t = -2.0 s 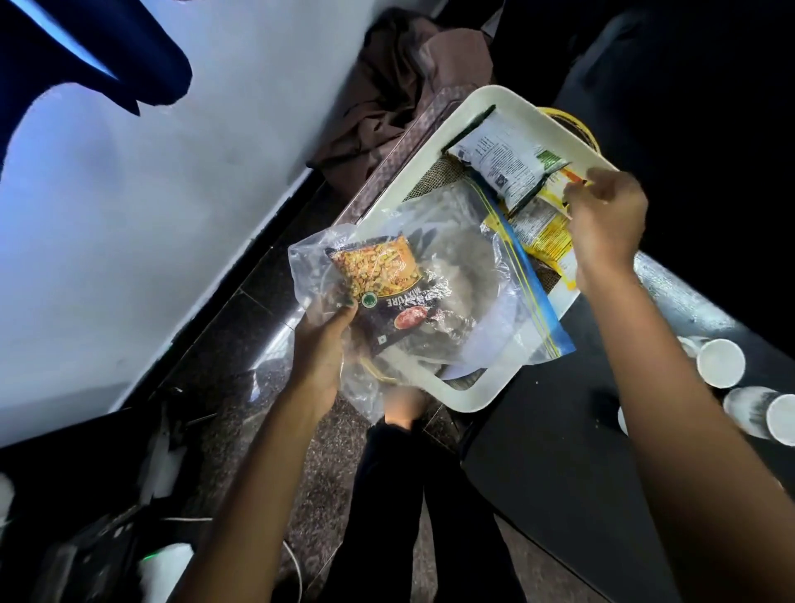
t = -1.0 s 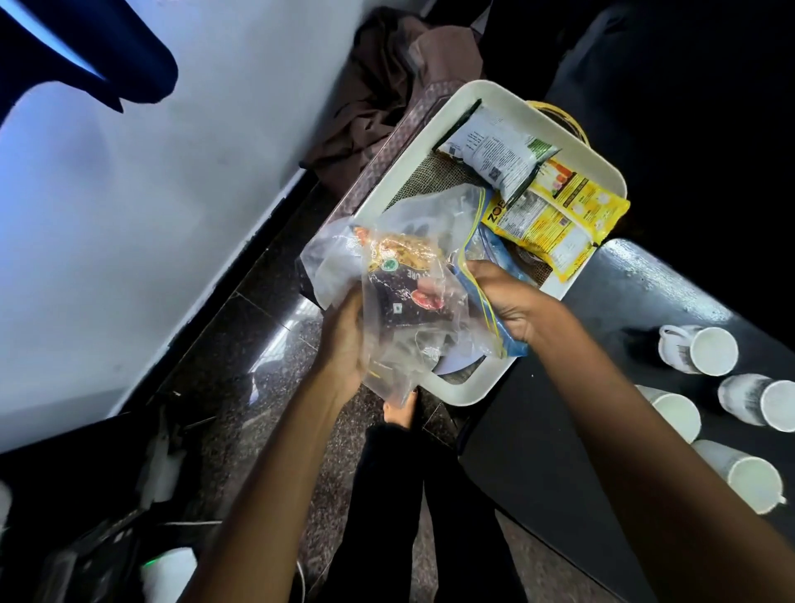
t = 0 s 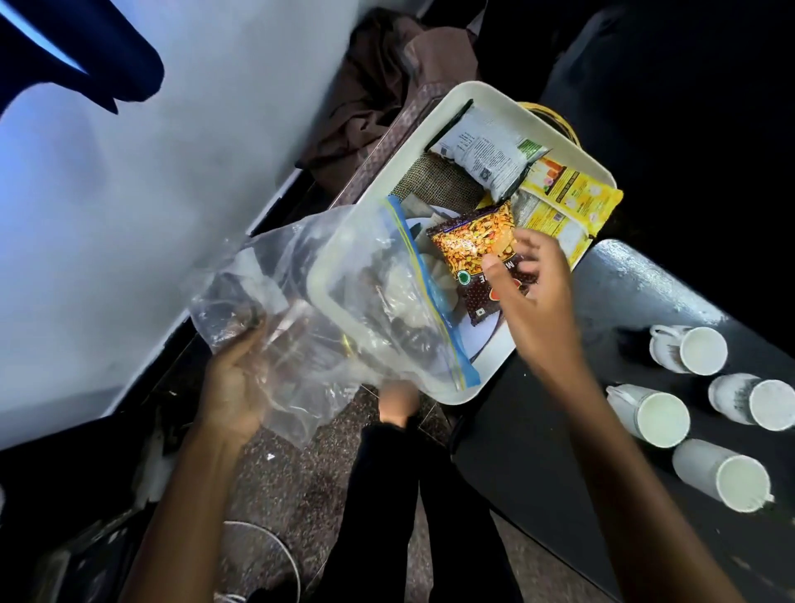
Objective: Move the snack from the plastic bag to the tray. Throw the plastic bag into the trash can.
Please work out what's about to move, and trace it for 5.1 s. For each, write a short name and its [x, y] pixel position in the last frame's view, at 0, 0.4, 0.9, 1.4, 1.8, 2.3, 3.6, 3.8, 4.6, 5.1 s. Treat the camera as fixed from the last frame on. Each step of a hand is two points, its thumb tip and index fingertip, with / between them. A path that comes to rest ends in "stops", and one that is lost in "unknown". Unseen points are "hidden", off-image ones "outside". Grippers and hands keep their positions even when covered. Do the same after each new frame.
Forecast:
clear zip plastic bag: [333, 311] [384, 310] [484, 327] [534, 271] [738, 331] outside outside outside outside outside
left hand: [266, 320]/[271, 312] [382, 279]/[384, 261] [531, 227]/[482, 231] [490, 183]/[486, 194] [672, 266]/[630, 209] outside outside outside outside outside
right hand: [483, 258]/[509, 227] [397, 288]/[415, 233] [508, 253]/[474, 267] [641, 244]/[538, 223] outside/[749, 329] outside outside outside outside outside

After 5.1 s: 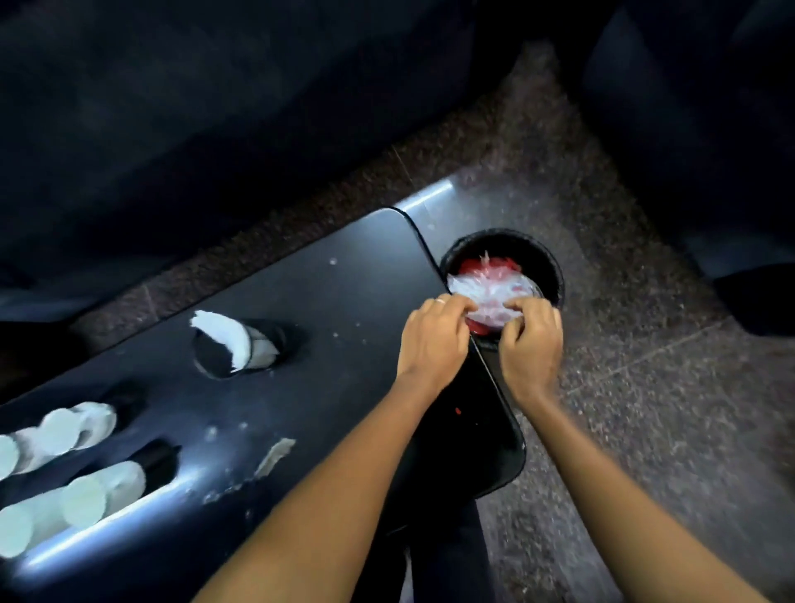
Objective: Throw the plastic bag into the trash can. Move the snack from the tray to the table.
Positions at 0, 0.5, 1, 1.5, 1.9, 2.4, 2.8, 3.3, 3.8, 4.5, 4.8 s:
left hand: [458, 320]/[471, 305] [172, 515]/[153, 465] outside outside outside outside outside outside outside outside outside/[8, 590]
right hand: [521, 325]/[509, 310] [227, 488]/[205, 445] outside outside outside outside outside outside outside outside/[19, 592] outside/[88, 556]

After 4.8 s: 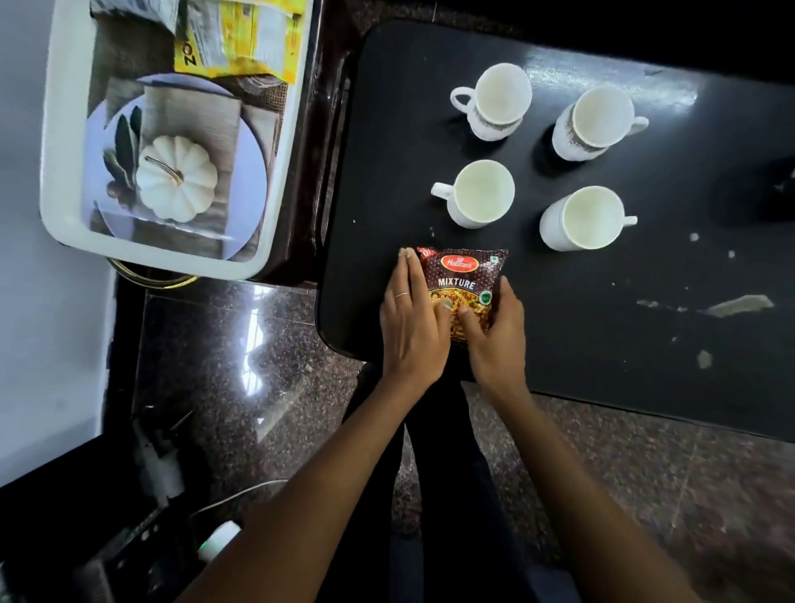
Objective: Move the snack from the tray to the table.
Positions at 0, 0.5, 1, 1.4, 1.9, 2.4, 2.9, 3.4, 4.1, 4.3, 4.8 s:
yellow Zoff soya chunks packet: [242, 27] [242, 27] [242, 27] [242, 27] [242, 27] outside outside [288, 1] [520, 202] [553, 227] [571, 275]
left hand: [441, 299]/[411, 253] [445, 325]/[447, 278] [448, 315]/[447, 271] [382, 221]/[382, 182] [243, 90]/[213, 31] [255, 74]/[225, 12] [225, 44]/outside [280, 72]/[236, 23] [524, 182]/[508, 171] [564, 210]/[539, 195] [581, 255]/[565, 238]
right hand: [466, 306]/[499, 276] [458, 332]/[471, 288] [461, 326]/[476, 282] [407, 233]/[409, 193] [276, 80]/[266, 16] [279, 31]/[269, 6] [259, 21]/outside [395, 26]/outside [559, 212]/[546, 197] [564, 226]/[570, 213] [572, 288]/[573, 268]

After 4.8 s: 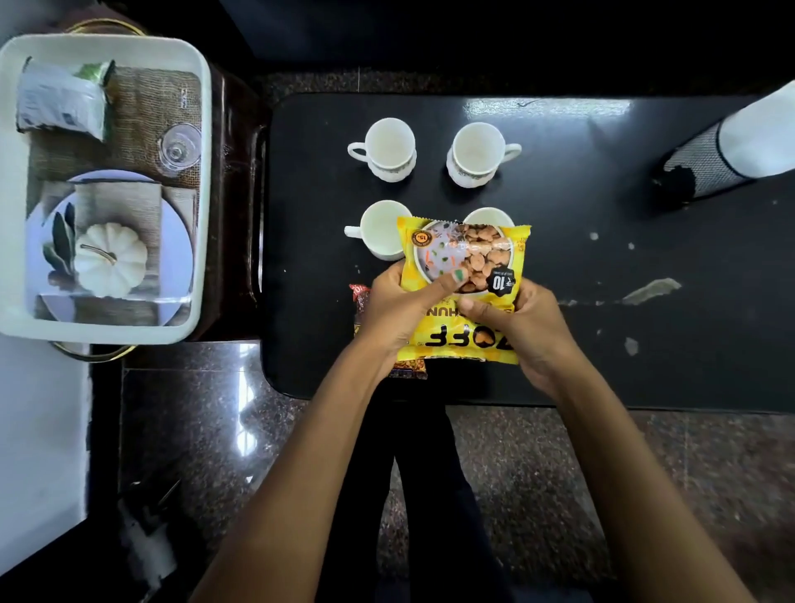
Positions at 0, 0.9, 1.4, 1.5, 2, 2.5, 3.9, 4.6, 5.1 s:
yellow Zoff soya chunks packet: [462, 290] [511, 373] [481, 315] [485, 321] [487, 332] stops
green Let's Try snack packet: [63, 97] [63, 97] [63, 97] [63, 97] [63, 97] [63, 97] [63, 97] [71, 97] [148, 145]
left hand: [462, 272]/[449, 259] [517, 378]/[513, 307] [480, 310]/[469, 309] [476, 312]/[470, 311] [475, 337]/[457, 288] [470, 343]/[468, 298] [172, 202]/[136, 163] [140, 172]/[77, 120] [139, 165]/[108, 122]
right hand: [458, 302]/[462, 283] [519, 369]/[500, 347] [540, 304]/[542, 287] [521, 322]/[523, 314] [535, 343]/[543, 330] [476, 353]/[496, 311] [196, 191]/[187, 136] [107, 131]/[98, 140] [156, 163]/[157, 161]

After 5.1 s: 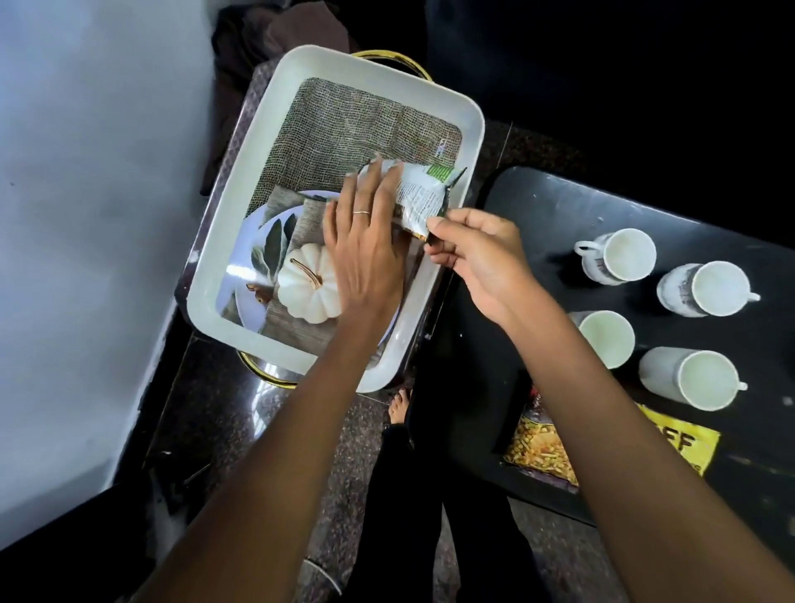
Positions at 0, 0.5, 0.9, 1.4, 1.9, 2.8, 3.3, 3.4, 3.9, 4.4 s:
green Let's Try snack packet: [412, 195] [554, 265] [666, 365] [748, 427] [750, 451] [753, 514] [767, 517] stops
left hand: [409, 218]/[391, 167] [569, 286]/[548, 251] [671, 352]/[645, 334] [752, 419]/[724, 396] [747, 436]/[740, 427] [776, 554]/[729, 488] [761, 551]/[767, 493] [743, 539]/[762, 493] [787, 536]/outside outside
right hand: [428, 223]/[430, 222] [614, 287]/[607, 273] [718, 401]/[688, 376] [788, 472]/[751, 434] [793, 476]/[773, 441] [768, 544]/[774, 505] [756, 532]/[787, 495] [754, 531]/[781, 493] [789, 532]/outside outside

